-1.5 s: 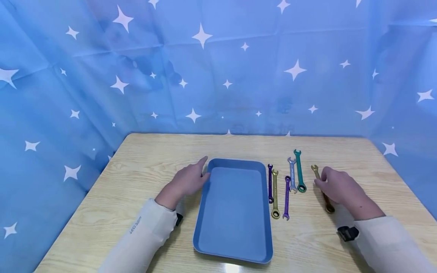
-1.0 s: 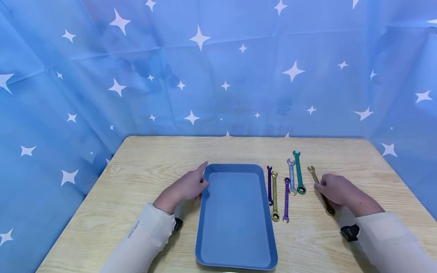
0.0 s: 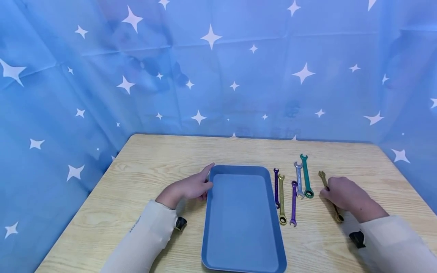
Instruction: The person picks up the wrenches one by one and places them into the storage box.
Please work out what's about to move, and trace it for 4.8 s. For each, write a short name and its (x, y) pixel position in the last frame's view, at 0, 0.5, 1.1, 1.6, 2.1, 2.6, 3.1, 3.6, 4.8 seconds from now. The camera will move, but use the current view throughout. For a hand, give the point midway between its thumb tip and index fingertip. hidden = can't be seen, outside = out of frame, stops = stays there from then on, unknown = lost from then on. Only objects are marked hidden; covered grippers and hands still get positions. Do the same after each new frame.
gold ratchet wrench: (330, 196) (334, 198) (336, 199) (325, 196) (305, 195) (284, 197) (260, 201) (238, 203) (226, 214)
right hand: (334, 195) (337, 197) (339, 198) (330, 194) (310, 192) (292, 195) (267, 199) (244, 208) (230, 216)

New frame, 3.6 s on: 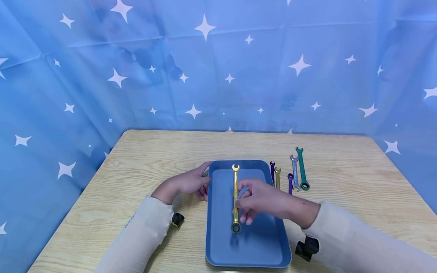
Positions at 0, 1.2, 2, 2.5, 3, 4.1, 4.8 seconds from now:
gold ratchet wrench: (236, 198) (223, 209) (221, 210) (219, 214) stops
right hand: (241, 203) (227, 211) (224, 211) (224, 218) (223, 217) (237, 191) (272, 167)

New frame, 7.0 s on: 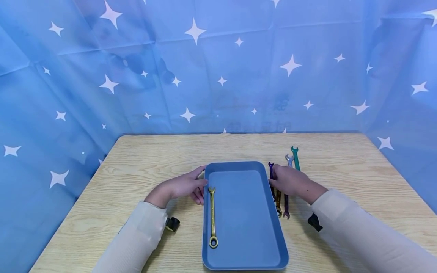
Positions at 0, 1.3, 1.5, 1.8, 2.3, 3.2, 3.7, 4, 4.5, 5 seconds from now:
purple ratchet wrench: (272, 182) (274, 182) (274, 182) (274, 182) (275, 181) (276, 168) (265, 173) (254, 180) (239, 194) (231, 202)
right hand: (277, 181) (280, 183) (280, 182) (280, 182) (281, 180) (281, 168) (271, 173) (261, 180) (246, 194) (235, 202)

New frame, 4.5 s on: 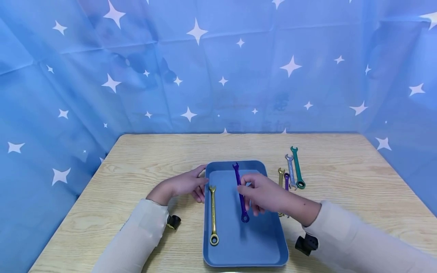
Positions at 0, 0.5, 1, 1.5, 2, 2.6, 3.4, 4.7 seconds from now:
purple ratchet wrench: (240, 192) (233, 199) (231, 202) (231, 206) (228, 211) (227, 214) (225, 213) (223, 213)
right hand: (247, 192) (236, 200) (234, 204) (234, 209) (232, 215) (231, 218) (231, 219) (243, 201)

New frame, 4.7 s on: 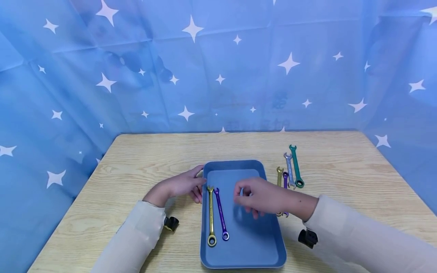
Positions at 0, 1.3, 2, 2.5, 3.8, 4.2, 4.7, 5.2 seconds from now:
right hand: (241, 202) (287, 187) (284, 189) (283, 191) (283, 190) (283, 189) (285, 188) (287, 185)

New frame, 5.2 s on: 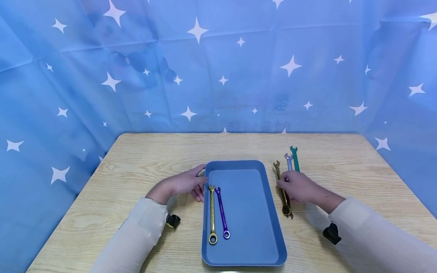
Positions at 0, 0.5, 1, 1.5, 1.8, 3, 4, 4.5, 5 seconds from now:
gold ratchet wrench: (281, 187) (283, 183) (282, 180) (274, 183) (270, 184) (249, 195) (240, 207) (236, 211) (235, 215)
right hand: (288, 185) (289, 182) (288, 180) (280, 183) (277, 183) (254, 199) (244, 211) (241, 216) (240, 221)

